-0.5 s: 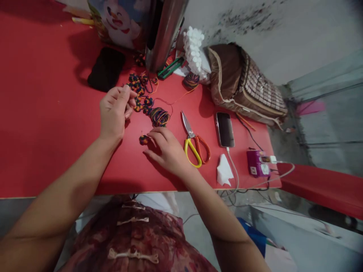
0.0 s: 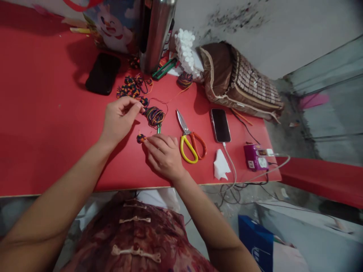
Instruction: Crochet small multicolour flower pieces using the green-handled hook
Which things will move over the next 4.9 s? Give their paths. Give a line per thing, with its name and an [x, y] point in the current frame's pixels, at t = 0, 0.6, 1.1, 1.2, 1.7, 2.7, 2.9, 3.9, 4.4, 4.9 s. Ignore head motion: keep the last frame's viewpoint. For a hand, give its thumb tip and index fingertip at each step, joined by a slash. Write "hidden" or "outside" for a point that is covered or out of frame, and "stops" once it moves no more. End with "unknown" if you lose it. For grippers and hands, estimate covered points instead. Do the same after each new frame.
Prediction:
small multicolour crochet flower: [141, 138] [140, 138] [140, 138] [140, 137] [142, 137] [142, 136] [143, 135] [139, 132] [139, 134] [151, 111]
left hand: [142, 99]/[140, 110] [126, 142]/[137, 134] [140, 143]/[141, 140] [139, 141]/[141, 138] [138, 137]/[139, 132] [145, 141]/[149, 129] [146, 138]/[151, 132] [143, 100]/[144, 101] [133, 88]/[141, 93] [149, 110]/[149, 101]
right hand: [148, 149]/[141, 142] [148, 147]/[142, 139] [149, 145]/[142, 135] [148, 145]/[141, 136] [153, 141]/[145, 133] [162, 135]/[153, 130] [162, 134]/[154, 131] [138, 120]/[146, 97] [143, 131]/[136, 129] [150, 110]/[153, 109]

